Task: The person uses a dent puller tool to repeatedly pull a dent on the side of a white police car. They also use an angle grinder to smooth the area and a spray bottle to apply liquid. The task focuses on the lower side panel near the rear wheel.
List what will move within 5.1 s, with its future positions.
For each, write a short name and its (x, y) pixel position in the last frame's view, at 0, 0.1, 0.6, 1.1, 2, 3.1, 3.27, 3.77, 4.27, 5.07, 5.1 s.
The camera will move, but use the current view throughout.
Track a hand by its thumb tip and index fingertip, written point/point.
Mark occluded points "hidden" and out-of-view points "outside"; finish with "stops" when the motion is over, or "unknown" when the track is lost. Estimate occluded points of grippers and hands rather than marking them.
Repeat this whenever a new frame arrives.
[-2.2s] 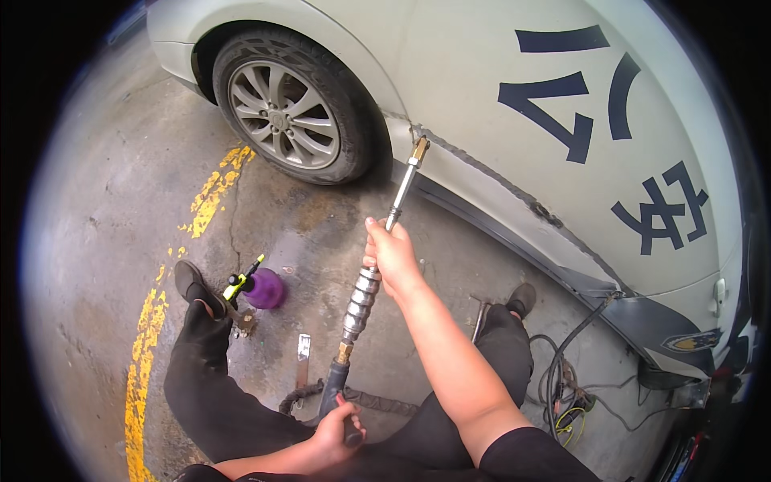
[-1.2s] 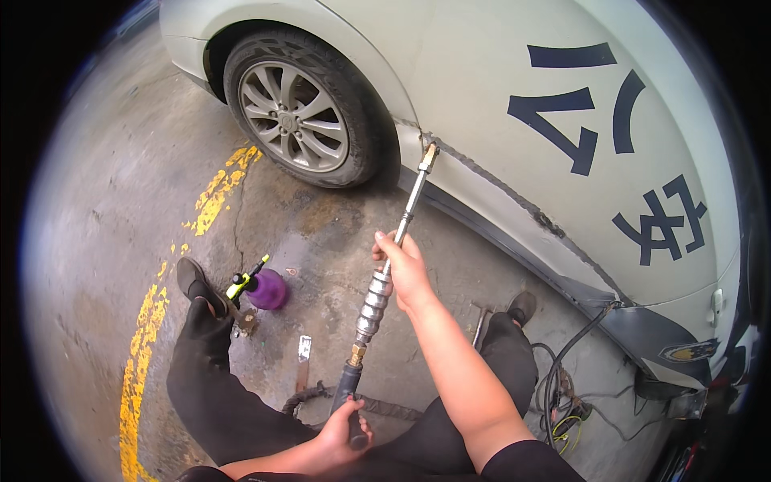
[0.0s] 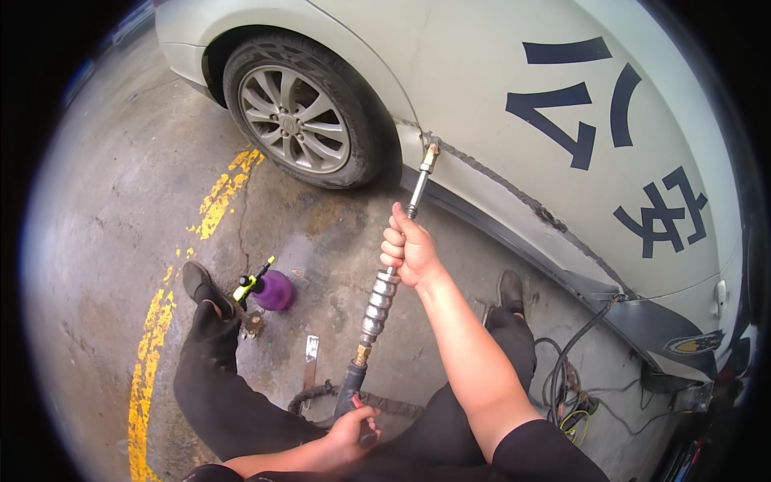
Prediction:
slide hammer dent puller: (382, 296) (380, 295) (374, 295) (367, 291) (369, 287) (377, 278) (368, 283) (374, 285) (376, 284) (371, 292) (372, 294)
left hand: (376, 411)/(372, 414) (375, 411)/(372, 414) (368, 409)/(362, 413) (364, 408)/(354, 419) (362, 404)/(354, 413) (369, 400)/(357, 415) (367, 404)/(357, 416) (368, 407)/(367, 411) (367, 409)/(368, 410) (372, 410)/(372, 413) (374, 410)/(375, 413)
right hand: (394, 210)/(400, 234) (408, 205)/(411, 235) (382, 208)/(399, 237) (373, 215)/(388, 237) (375, 209)/(387, 228) (379, 210)/(382, 221) (370, 234)/(369, 245) (376, 218)/(385, 223) (389, 195)/(398, 224) (370, 225)/(390, 240) (371, 227)/(391, 242)

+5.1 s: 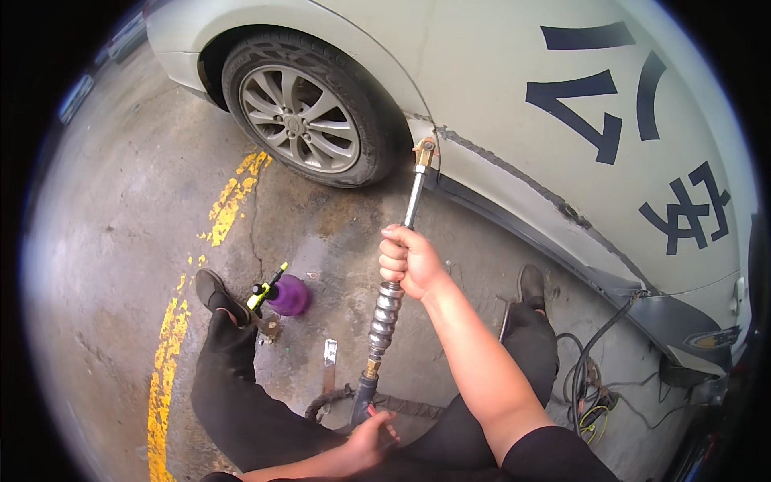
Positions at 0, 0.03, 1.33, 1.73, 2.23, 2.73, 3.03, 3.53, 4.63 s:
slide hammer dent puller: (389, 298) (390, 300) (454, 359) (497, 394) (487, 377) (452, 387) (440, 386) (430, 390) (408, 417)
red and silver angle grinder: hidden hidden hidden hidden hidden hidden outside outside (486, 458)
left hand: (392, 416)/(392, 419) (394, 415)/(395, 418) (463, 420)/(459, 363) (503, 421)/(517, 404) (489, 374)/(479, 379) (461, 371)/(448, 375) (437, 352)/(418, 367) (425, 361)/(407, 377) (389, 395)/(371, 410)
right hand: (385, 229)/(406, 244) (386, 231)/(407, 246) (442, 370)/(436, 373) (451, 388)/(457, 386) (439, 347)/(435, 347) (436, 406)/(457, 383) outside outside (498, 464)/(489, 465)

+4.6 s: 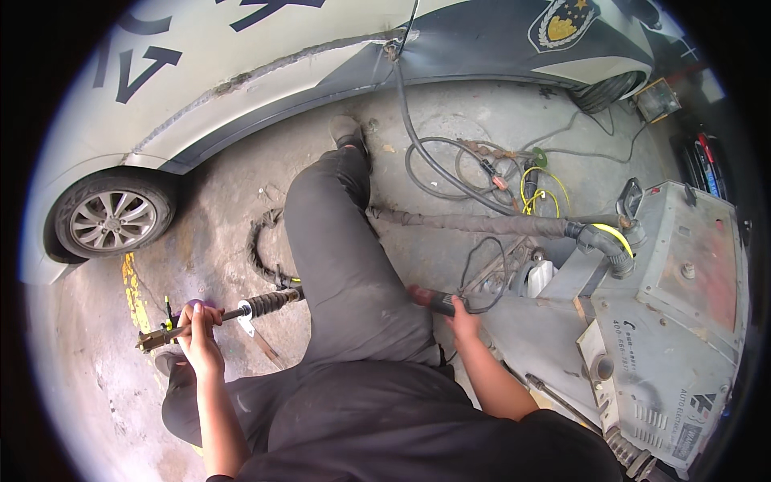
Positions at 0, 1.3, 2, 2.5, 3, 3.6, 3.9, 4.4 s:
slide hammer dent puller: (237, 312) (226, 310) (219, 318) (219, 292) (209, 291) (224, 270) (231, 272) (231, 271)
red and silver angle grinder: (431, 299) (429, 249) (155, 234) (175, 210) (187, 185) (126, 201) (129, 215) (128, 225)
left hand: (197, 305)/(200, 326) (221, 291)/(218, 315) (209, 301)/(236, 278) (237, 278)/(229, 256) (220, 271)/(210, 242) (209, 222)/(200, 248) (212, 223)/(206, 244) (213, 225)/(206, 245)
right hand: (454, 295)/(453, 302) (437, 271)/(424, 255) (158, 196)/(155, 207) (182, 210)/(189, 191) (197, 191)/(201, 174) (152, 213)/(149, 187) (158, 226)/(153, 199) (158, 234)/(152, 206)

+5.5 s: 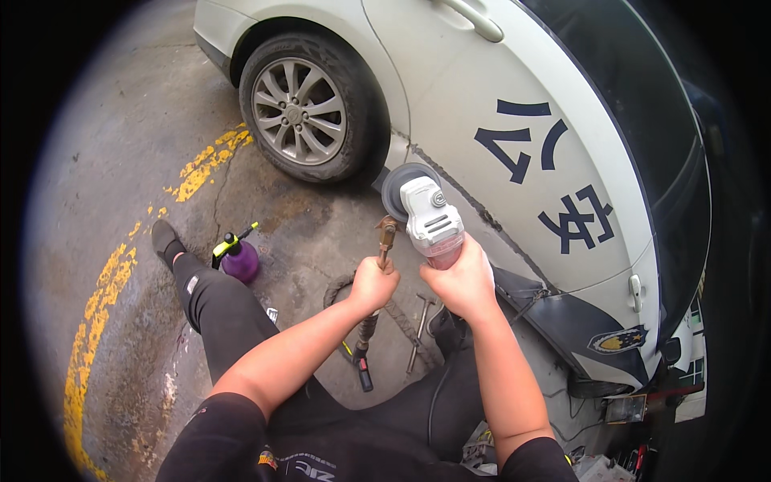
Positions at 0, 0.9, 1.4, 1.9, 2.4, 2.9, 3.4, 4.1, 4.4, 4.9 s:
red and silver angle grinder: (435, 231) (445, 233) (436, 237) (433, 237) (432, 237) (435, 238) (433, 238) (475, 258) (471, 256) (435, 245)
right hand: (429, 265)/(440, 241) (436, 267)/(449, 248) (426, 271)/(436, 248) (421, 270)/(431, 246) (420, 270)/(429, 246) (418, 270)/(428, 252) (417, 273)/(425, 253) (446, 281)/(456, 270) (446, 280)/(457, 267) (422, 271)/(438, 251)

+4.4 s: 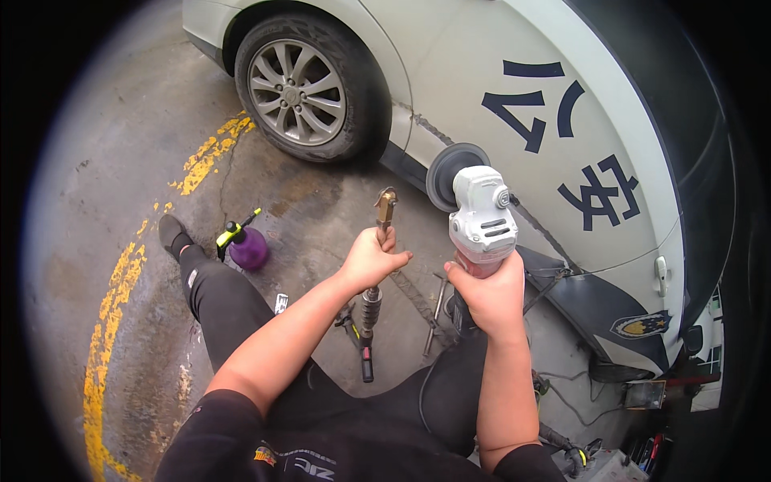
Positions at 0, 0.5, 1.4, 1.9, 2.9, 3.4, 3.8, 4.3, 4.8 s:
red and silver angle grinder: (481, 235) (439, 223) (429, 225) (430, 223) (458, 205) (440, 209) (442, 216) stops
left hand: (406, 254)/(381, 253) (402, 251)/(384, 258) (400, 253)/(383, 259) (398, 250)/(379, 258) (402, 248)/(380, 259) (392, 244)/(371, 249) (399, 249)/(379, 253) stops
right hand: (452, 262)/(465, 247) (424, 253)/(444, 230) (427, 252)/(440, 226) (425, 252)/(440, 225) (441, 239)/(455, 214) (422, 240)/(430, 219) (425, 246)/(435, 224) stops

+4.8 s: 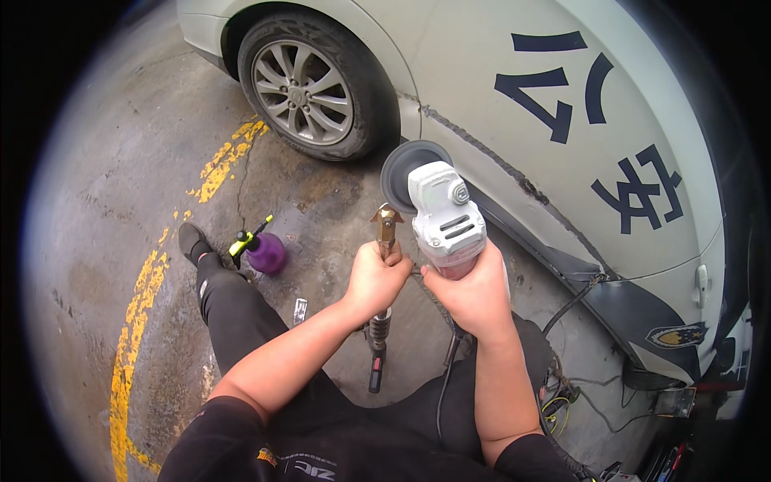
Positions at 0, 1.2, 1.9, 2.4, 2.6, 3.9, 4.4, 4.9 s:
slide hammer dent puller: (381, 316) (376, 322) (368, 328) (369, 329) (369, 329) (366, 318) stops
red and silver angle grinder: (448, 234) (452, 228) (455, 232) (450, 233) (446, 230) (464, 235) (446, 226) (443, 234)
right hand: (427, 268)/(442, 240) (440, 273)/(458, 242) (440, 285)/(457, 249) (440, 287)/(455, 249) (440, 286)/(456, 249) (447, 285)/(466, 251) (438, 277)/(456, 242) (436, 284)/(452, 249)

